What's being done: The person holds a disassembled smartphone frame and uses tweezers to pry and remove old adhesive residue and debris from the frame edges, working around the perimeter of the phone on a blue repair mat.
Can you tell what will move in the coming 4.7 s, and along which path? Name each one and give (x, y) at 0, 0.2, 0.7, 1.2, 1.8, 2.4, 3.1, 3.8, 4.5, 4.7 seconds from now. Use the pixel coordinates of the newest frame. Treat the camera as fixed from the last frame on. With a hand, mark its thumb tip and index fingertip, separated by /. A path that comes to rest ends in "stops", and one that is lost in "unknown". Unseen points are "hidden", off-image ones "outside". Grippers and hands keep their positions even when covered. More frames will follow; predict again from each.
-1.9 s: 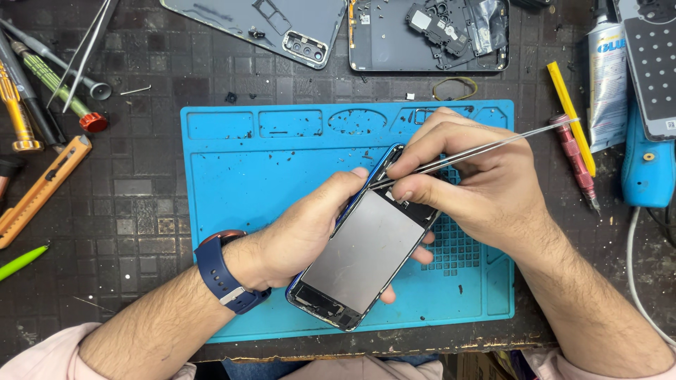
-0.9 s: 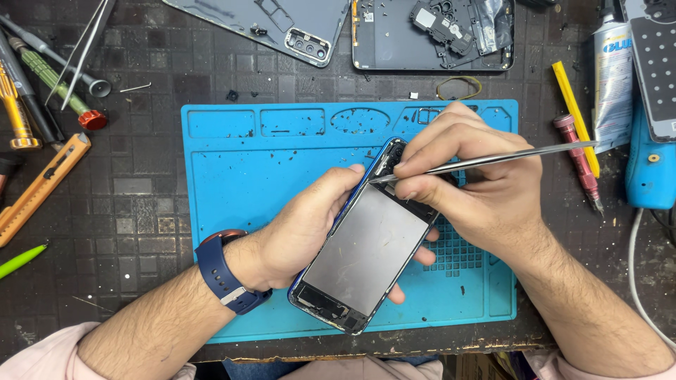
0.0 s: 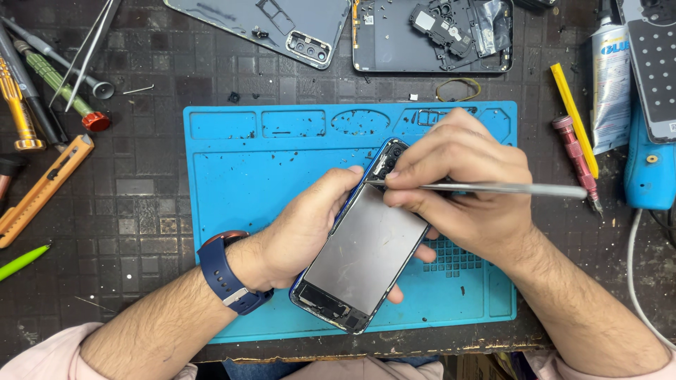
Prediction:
opened smartphone with blue frame: (365, 237) (364, 236) (361, 235) (363, 236) (365, 236) (366, 236) (367, 235) (368, 227) (370, 214) (369, 214)
long silver tweezers: (477, 188) (474, 207) (475, 221) (474, 201) (472, 200) (474, 197) (481, 186) (496, 207) (474, 195) (452, 204)
left hand: (358, 164)/(426, 210) (355, 163)/(425, 202) (354, 159)/(423, 201) (354, 161)/(421, 207) (354, 160)/(421, 209) (356, 164)/(424, 207) (356, 165)/(427, 205) (351, 157)/(412, 199) (347, 189)/(405, 173) (344, 198)/(398, 170)
right hand: (387, 200)/(403, 180) (381, 200)/(402, 182) (386, 191)/(410, 180) (381, 201)/(403, 178) (382, 196)/(405, 181) (382, 207)/(408, 185) (392, 203)/(415, 189) (400, 236)/(421, 213) (404, 185)/(420, 165) (385, 196)/(404, 177)

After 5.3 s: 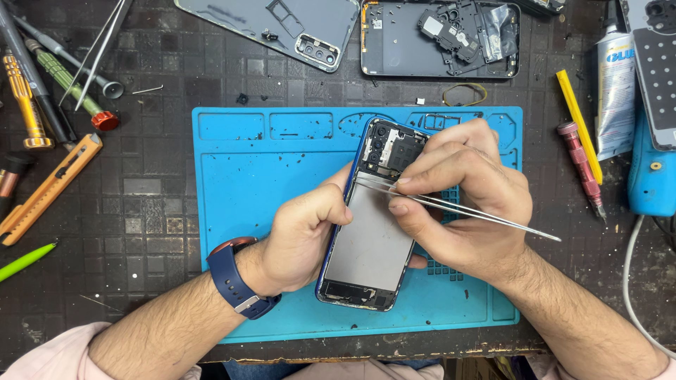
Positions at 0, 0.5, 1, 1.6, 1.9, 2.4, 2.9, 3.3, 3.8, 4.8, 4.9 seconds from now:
opened smartphone with blue frame: (375, 215) (374, 215) (372, 215) (373, 213) (377, 214) (373, 217) (375, 220) (376, 241) (373, 241) (373, 243) (372, 248)
long silver tweezers: (457, 208) (458, 207) (456, 209) (454, 224) (517, 203) (639, 44) (586, 54) (581, 79) stops
left hand: (347, 209)/(405, 164) (349, 211)/(404, 165) (349, 211)/(404, 165) (343, 158)/(401, 186) (357, 165)/(420, 178) (352, 174)/(419, 175) (355, 191)/(414, 171) (365, 216)/(419, 189) (363, 210)/(410, 187) (363, 211)/(419, 194) (365, 220)/(419, 212)
right hand: (392, 197)/(414, 188) (391, 197)/(413, 188) (390, 198)/(410, 191) (387, 221)/(406, 212) (446, 178)/(472, 171) (607, 50)/(587, 103) (575, 88)/(595, 88) (467, 124)/(473, 109) (421, 174)/(416, 157) (429, 147)/(430, 130) (426, 166)/(428, 152)

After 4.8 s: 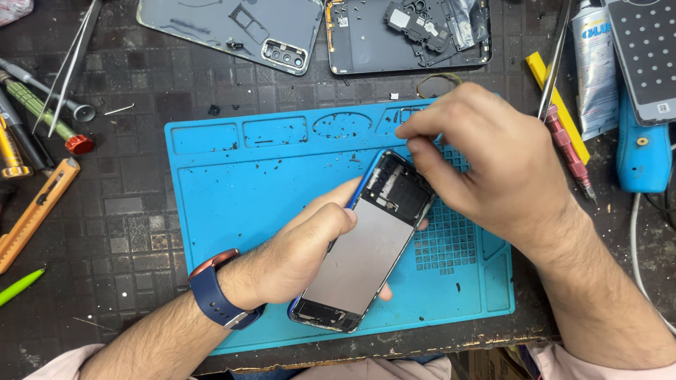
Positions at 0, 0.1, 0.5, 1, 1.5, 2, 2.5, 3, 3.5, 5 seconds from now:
opened smartphone with blue frame: (362, 242) (362, 247) (363, 251) (363, 253) (362, 253) (366, 245) (369, 211) (356, 207) (358, 200) (350, 199)
left hand: (349, 212)/(406, 189) (353, 220)/(408, 207) (359, 219)/(406, 191) (361, 225)/(404, 181) (353, 221)/(404, 181) (351, 216)/(402, 180) (330, 201)/(371, 135) (325, 185)/(368, 145) (334, 195)/(356, 144) (344, 199)/(340, 136)
right hand: (410, 141)/(408, 124) (409, 161)/(408, 147) (412, 178)/(412, 167) (425, 186)/(411, 168) (413, 191)/(406, 167) (427, 155)/(430, 138) (467, 120)/(430, 146) (435, 139)/(427, 141) (432, 152)/(420, 152) (399, 207)/(402, 206)

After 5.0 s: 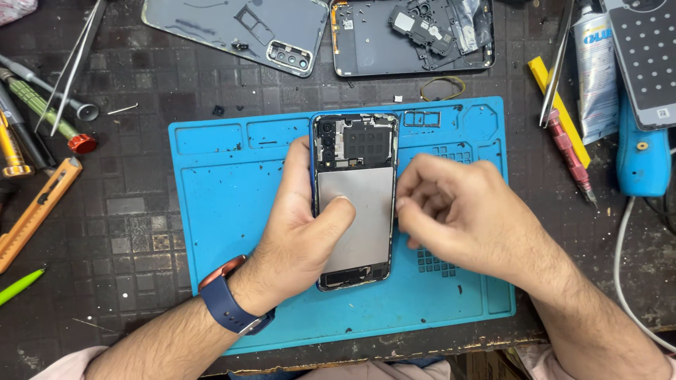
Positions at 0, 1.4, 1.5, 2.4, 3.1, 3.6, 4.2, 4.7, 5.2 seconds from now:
opened smartphone with blue frame: (354, 201) (364, 219) (364, 219) (359, 249) (361, 252) (359, 250) (360, 249) (366, 257) (368, 259)
left hand: (347, 201)/(344, 138) (354, 204)/(371, 159) (354, 204)/(373, 162) (367, 207)/(357, 191) (367, 210)/(369, 179) (370, 207)/(365, 181) (365, 204)/(364, 176) (379, 219)/(386, 180) (384, 219)/(381, 188)
right hand: (402, 210)/(405, 208) (418, 164)/(420, 143) (417, 164)/(414, 135) (398, 187)/(393, 165) (407, 174)/(406, 162) (403, 184)/(389, 164) (403, 188)/(395, 169) (407, 166)/(408, 158) (410, 183)/(412, 172)

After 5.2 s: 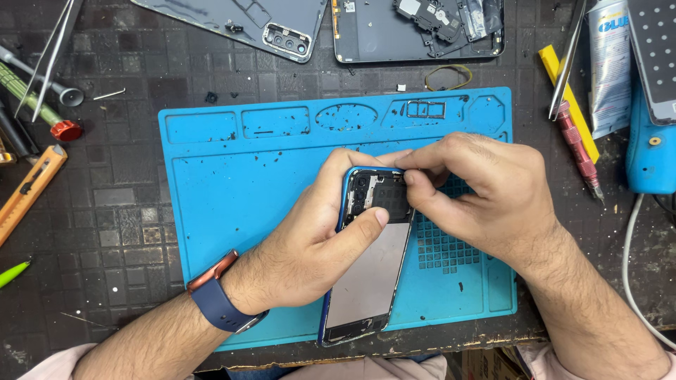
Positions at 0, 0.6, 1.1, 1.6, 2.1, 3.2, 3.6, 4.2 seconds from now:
opened smartphone with blue frame: (367, 254) (366, 254) (367, 254) (378, 267) (370, 257) (354, 247) stops
long silver tweezers: (566, 59) (566, 59) (566, 59) (566, 59) (566, 59) (508, 156) (497, 166) (499, 167)
left hand: (384, 213)/(381, 181) (374, 212)/(381, 171) (369, 232)/(373, 148) (351, 271)/(374, 122) (345, 246)/(401, 160) (366, 182)/(354, 167) stops
right hand: (412, 176)/(413, 165) (409, 171)/(413, 160) (405, 174)/(414, 162) (399, 188)/(412, 176) (568, 94)/(589, 69) (446, 168)/(481, 161) (433, 174)/(466, 168) (430, 175)/(466, 168)

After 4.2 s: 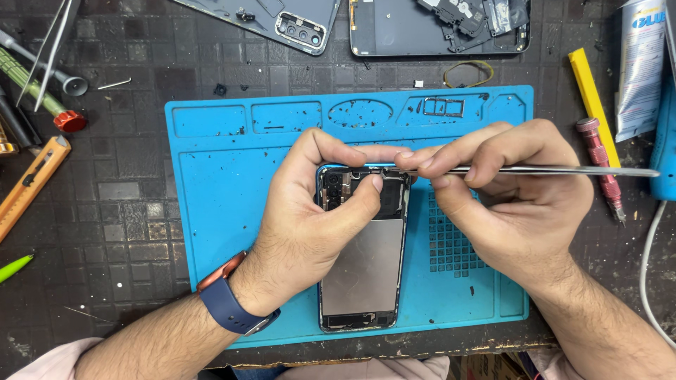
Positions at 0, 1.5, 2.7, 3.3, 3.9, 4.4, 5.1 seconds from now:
opened smartphone with blue frame: (362, 247) (363, 247) (361, 241) (360, 246) (353, 241) (355, 239) (352, 234)
long silver tweezers: (518, 170) (522, 157) (477, 210) (484, 211) (480, 194) (486, 162) (462, 165)
left hand: (377, 180)/(361, 162) (378, 181)/(361, 164) (372, 172)/(356, 158) (376, 179)/(356, 164) (364, 164)/(334, 154) (370, 159)/(340, 155) (354, 155)/(332, 151)
right hand: (442, 175)/(481, 169) (449, 167)/(488, 159) (416, 187)/(474, 224) (416, 194)/(487, 227) (456, 219)/(465, 199) (485, 169)/(481, 149) (443, 173)/(444, 144)

